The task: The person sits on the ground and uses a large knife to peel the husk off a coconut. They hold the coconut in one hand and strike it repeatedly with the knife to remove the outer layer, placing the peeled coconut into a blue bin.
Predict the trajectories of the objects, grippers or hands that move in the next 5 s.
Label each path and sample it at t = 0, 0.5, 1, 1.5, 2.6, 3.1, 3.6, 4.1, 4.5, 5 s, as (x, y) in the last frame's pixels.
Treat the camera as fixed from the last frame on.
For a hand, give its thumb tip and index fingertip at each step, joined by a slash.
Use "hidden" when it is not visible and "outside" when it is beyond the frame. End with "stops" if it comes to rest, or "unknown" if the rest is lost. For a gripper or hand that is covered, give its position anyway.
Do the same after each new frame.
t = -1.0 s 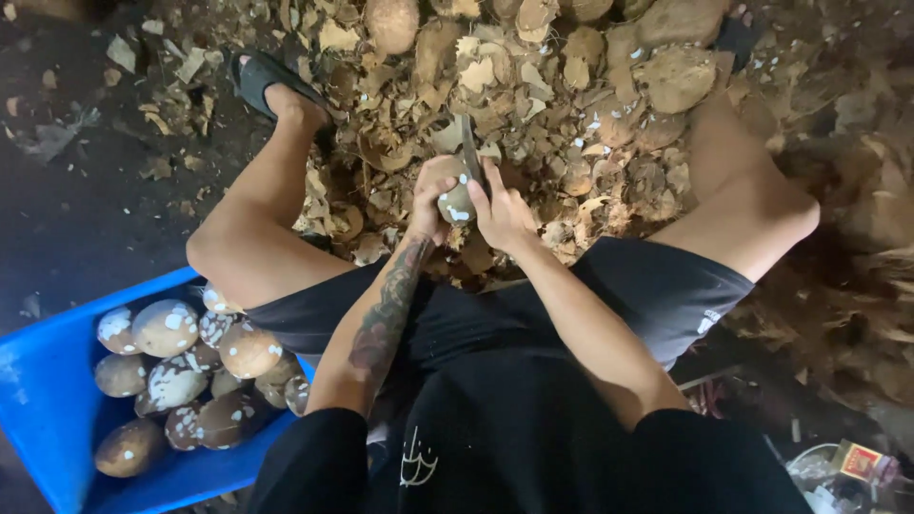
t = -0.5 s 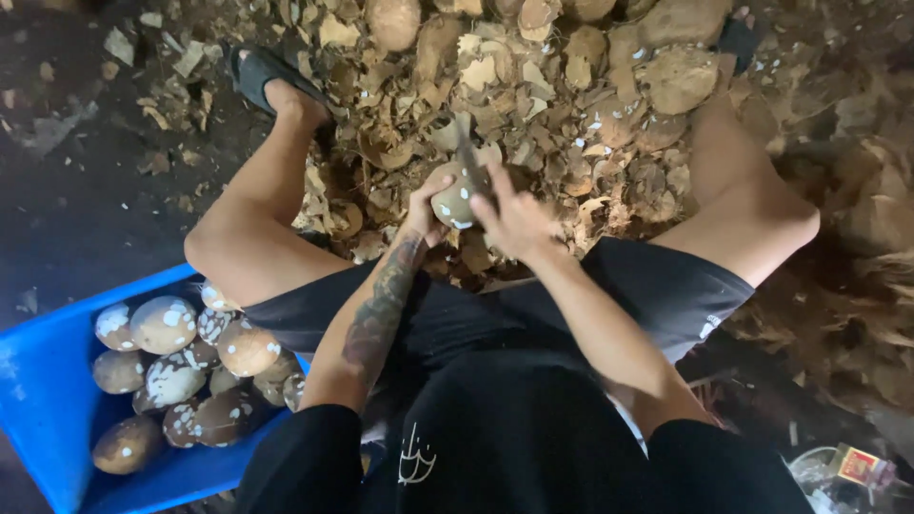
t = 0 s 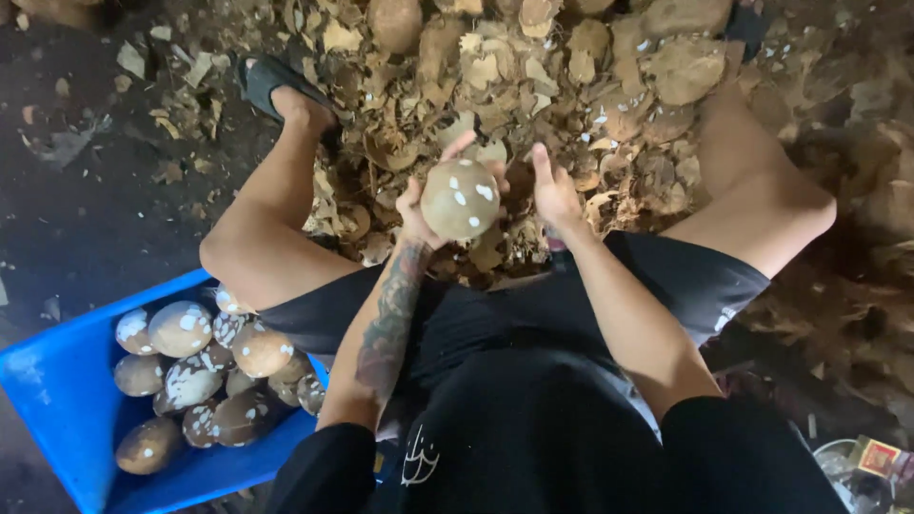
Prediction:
round tan coconut with white spots: (460, 198) (473, 214) (462, 204) (450, 200) (458, 201) (455, 186) (468, 198) (461, 202) (470, 204) (462, 205)
large dark-bladed knife: (550, 228) (541, 228) (479, 172) (468, 182) (474, 170) (520, 162) (487, 165) (481, 170) (491, 164) (479, 179)
left hand: (421, 181)/(469, 150) (443, 211)/(484, 164) (459, 183)/(462, 166) (441, 174)/(458, 168) (460, 189)/(460, 163) (420, 179)/(460, 151) (484, 207)/(467, 165) (450, 177)/(464, 165) (473, 192)/(468, 167) (467, 190)/(465, 165)
right hand: (530, 152)/(536, 174) (518, 155)/(513, 191) (474, 199)/(483, 176) (469, 202)/(481, 165) (469, 193)/(482, 170) (502, 164)/(522, 156) (484, 168)/(504, 166) (479, 190)/(489, 157) (492, 173)/(500, 181) (473, 198)/(491, 171)

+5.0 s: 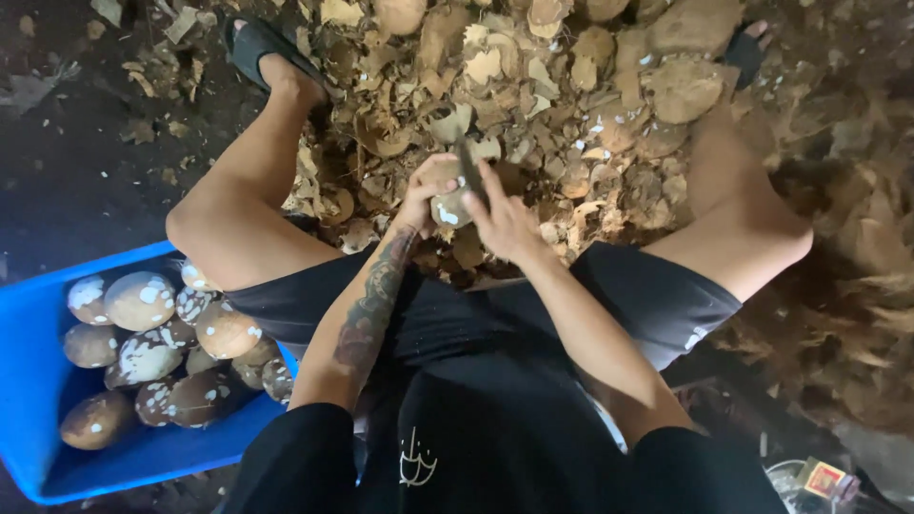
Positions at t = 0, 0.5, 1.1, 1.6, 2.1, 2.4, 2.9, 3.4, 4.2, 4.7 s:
round tan coconut with white spots: (450, 196) (464, 210) (442, 183) (442, 181) (437, 180) (440, 184) (440, 185) (438, 184) (439, 196) (441, 187)
large dark-bladed knife: (470, 171) (498, 159) (459, 176) (473, 171) (471, 163) (456, 174) (497, 153) (460, 157) (502, 149) (494, 153)
left hand: (456, 181)/(456, 155) (462, 174)/(473, 172) (431, 162)/(447, 146) (427, 164)/(446, 143) (422, 165)/(439, 138) (426, 162)/(443, 137) (423, 164)/(446, 139) (423, 149)/(444, 148) (426, 168)/(439, 155) (423, 160)/(435, 147)
right hand: (462, 191)/(482, 164) (492, 173)/(491, 159) (465, 210)/(473, 157) (474, 194)/(476, 166) (465, 191)/(486, 146) (459, 206)/(475, 145) (486, 163)/(506, 141) (461, 188)/(481, 145) (501, 141)/(527, 135) (507, 137)/(507, 148)

